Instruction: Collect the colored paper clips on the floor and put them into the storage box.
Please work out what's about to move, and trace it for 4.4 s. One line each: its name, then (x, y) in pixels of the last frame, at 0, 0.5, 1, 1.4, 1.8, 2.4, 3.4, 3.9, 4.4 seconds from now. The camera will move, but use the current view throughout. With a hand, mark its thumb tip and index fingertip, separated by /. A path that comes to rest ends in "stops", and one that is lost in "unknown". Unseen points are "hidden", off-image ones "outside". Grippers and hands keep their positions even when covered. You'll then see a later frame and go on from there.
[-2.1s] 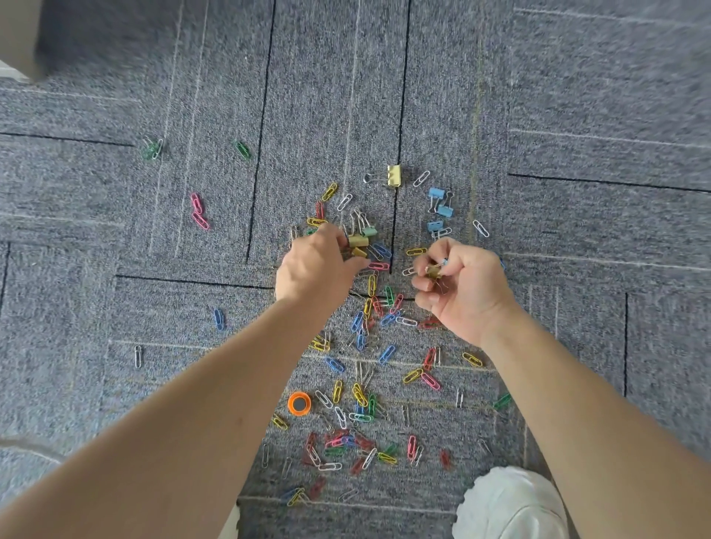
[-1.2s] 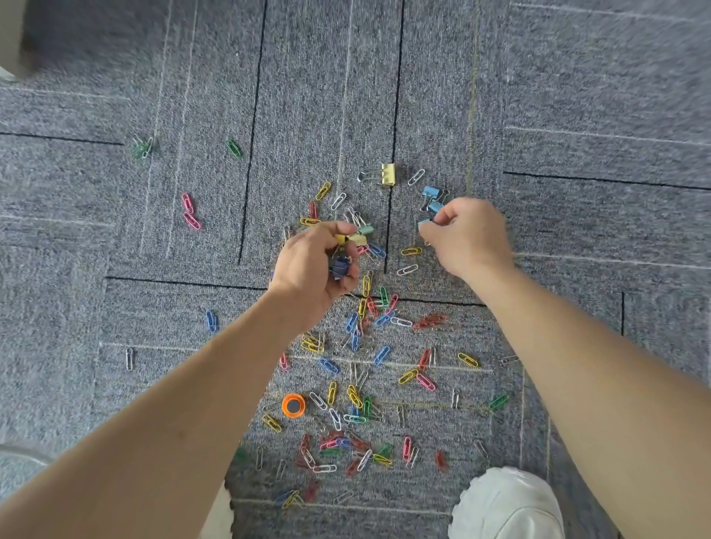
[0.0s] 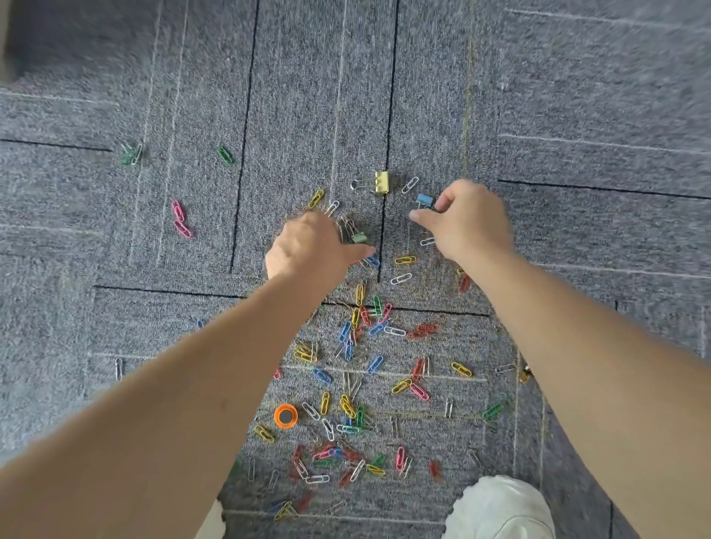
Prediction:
bunch of dark blue and yellow binder clips: hidden hidden hidden hidden hidden hidden (323, 256) (329, 262) (361, 244)
bunch of light blue and yellow binder clips: hidden hidden hidden hidden hidden (475, 214) (415, 162) (416, 187) (683, 257)
yellow binder clip: (381, 182) (381, 182) (381, 182) (381, 182) (381, 182) (381, 182) (381, 182) (461, 200) (642, 242)
pale green binder clip: (359, 237) (359, 237) (362, 238) (362, 236) hidden hidden hidden (337, 259) (383, 244)
left hand: (369, 244)/(328, 249) (358, 244)/(342, 257) (364, 251)/(362, 245) (367, 249)/(363, 253) (371, 226)/(331, 222) (352, 236)/(346, 243) (330, 253)/(343, 226) (330, 229)/(352, 248) (376, 212)/(387, 230)
right hand: (411, 206)/(438, 212) (422, 212)/(443, 223) (425, 218)/(450, 222) (435, 222)/(450, 220) (434, 231)/(447, 232) (482, 188)/(476, 194) (388, 161)/(375, 166) (386, 192)/(387, 199) (676, 192)/(671, 188)

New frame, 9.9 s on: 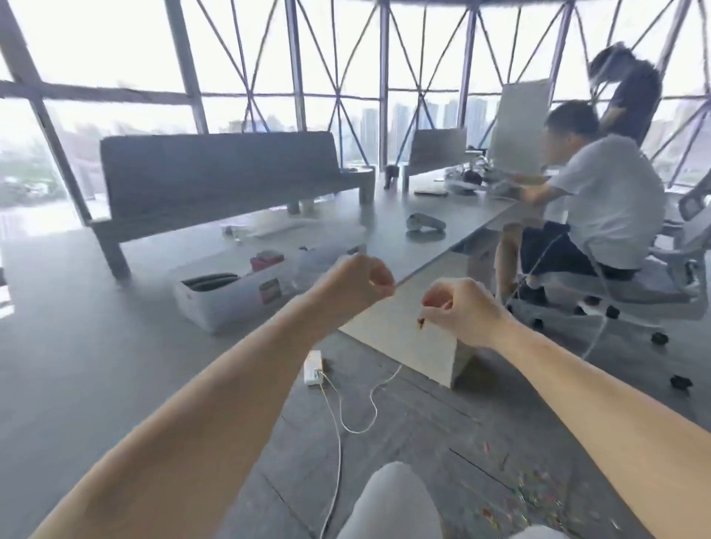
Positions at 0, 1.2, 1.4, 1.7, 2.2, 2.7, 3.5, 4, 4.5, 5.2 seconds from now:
colored paper clips: (531, 500) (531, 500) (531, 500) (531, 500) (531, 500) (531, 500) (531, 500) (531, 500) (531, 500) (539, 525)
black and copper battery: (421, 320) (221, 266) (211, 286) hidden hidden hidden hidden hidden hidden hidden
left hand: (393, 290)/(393, 289) (214, 260)/(211, 251) (213, 261)/(210, 252) (218, 244)/(214, 237) (468, 313)/(472, 316) (569, 434)/(565, 443) (529, 535)/(524, 534) outside outside (472, 538)/outside
right hand: (422, 312)/(425, 311) (229, 264)/(230, 264) (224, 281)/(222, 278) (274, 240)/(273, 242) (518, 336)/(521, 336) (680, 499)/(698, 497) outside outside outside outside

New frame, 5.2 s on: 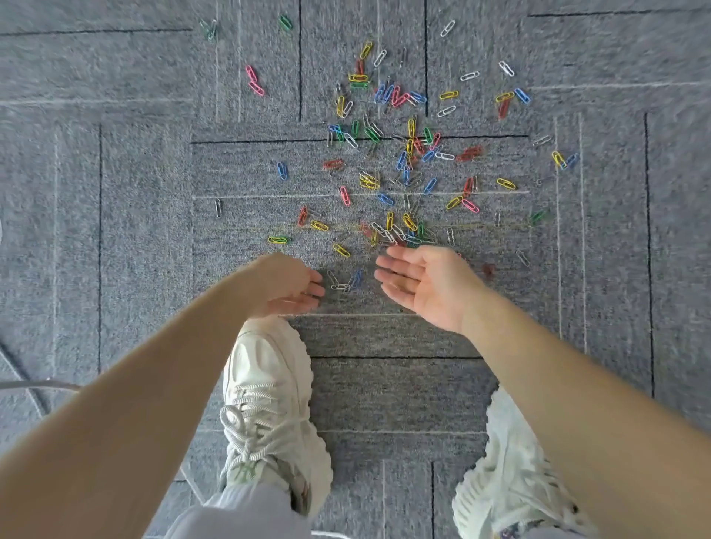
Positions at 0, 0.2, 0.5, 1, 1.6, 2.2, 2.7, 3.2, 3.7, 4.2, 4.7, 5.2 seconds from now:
colored paper clips: (400, 194) (394, 184) (393, 162) (399, 165) (411, 163) (409, 157) (410, 151) (418, 143) (419, 140) (418, 146) (414, 131) (386, 125)
left hand: (303, 286)/(319, 285) (285, 284)/(298, 280) (322, 269)/(326, 270) (344, 288)/(350, 293) (363, 253)/(296, 228) (328, 222)/(243, 191) (296, 182)/(221, 173) (397, 207)/(338, 169) (410, 184)/(358, 148) (404, 252)/(350, 181) (393, 251)/(341, 182) (367, 190)/(329, 154)
right hand: (401, 263)/(385, 256) (376, 314)/(358, 322) (380, 252)/(361, 250) (433, 273)/(421, 290) (397, 306)/(444, 308) (435, 271)/(495, 225) (492, 201)/(562, 170) (434, 206)/(473, 157) (419, 184)/(453, 128) (403, 266)/(444, 193) (404, 260)/(445, 178) (408, 199)/(439, 146)

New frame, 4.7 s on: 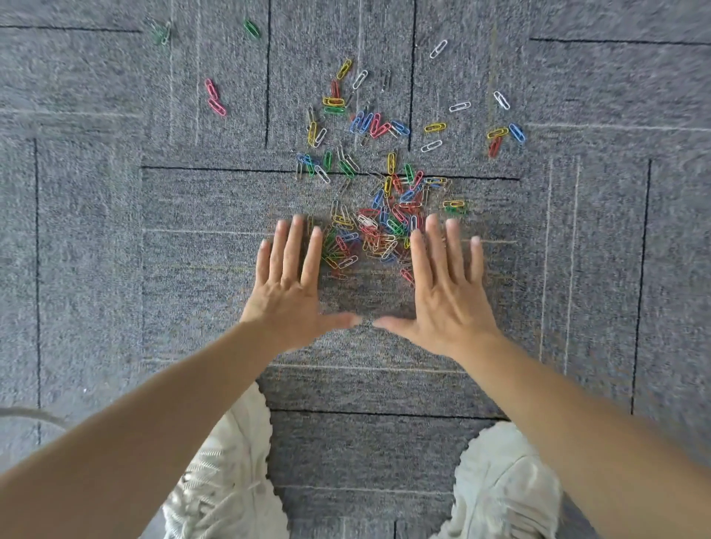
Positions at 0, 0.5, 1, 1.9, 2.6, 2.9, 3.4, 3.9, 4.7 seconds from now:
colored paper clips: (380, 206) (366, 192) (356, 203) (364, 199) (372, 199) (360, 193) (368, 193) (374, 214) (375, 195)
left hand: (362, 307)/(308, 225) (337, 234)/(297, 190) (299, 172)/(233, 143) (257, 99)/(198, 71) (341, 147)/(310, 99) (216, 19)/(150, 6) (343, 91)/(326, 46) (363, 171)/(351, 121) (358, 176)/(319, 129)
right hand: (375, 314)/(425, 226) (383, 246)/(421, 187) (387, 190)/(445, 115) (428, 113)/(489, 66) (354, 95)/(374, 31) (357, 138)/(355, 73) (349, 74)/(365, 4) (373, 174)/(357, 113) (392, 176)/(392, 108)

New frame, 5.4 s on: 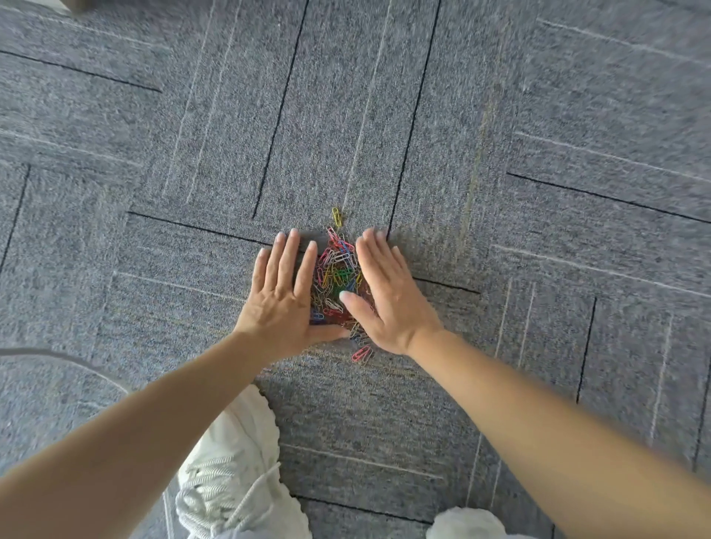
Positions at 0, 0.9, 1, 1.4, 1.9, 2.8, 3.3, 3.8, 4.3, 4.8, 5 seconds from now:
colored paper clips: (336, 283) (333, 291) (348, 293) (374, 286) (374, 279) (330, 264) (345, 276) (285, 267) (241, 281) (245, 284) (242, 288)
small bunch of colored paper clips: hidden hidden hidden hidden hidden (378, 285) (378, 285) (332, 292) (308, 304) (302, 299) (298, 295)
left hand: (353, 325)/(302, 238) (331, 356)/(281, 262) (350, 346)/(303, 256) (393, 318)/(393, 269) (399, 268)/(378, 284) (337, 233)/(348, 237) (359, 253)/(355, 267) (294, 243)/(289, 255) (253, 257)/(246, 270) (257, 260)/(249, 273) (253, 261)/(247, 279)
right hand: (344, 287)/(363, 235) (344, 305)/(365, 243) (379, 288)/(387, 257) (439, 268)/(418, 294) (443, 274)/(421, 293) (452, 272)/(425, 288) (449, 273)/(426, 284) (319, 311)/(357, 229) (311, 335)/(333, 258) (290, 315)/(293, 296) (291, 291)/(300, 286)

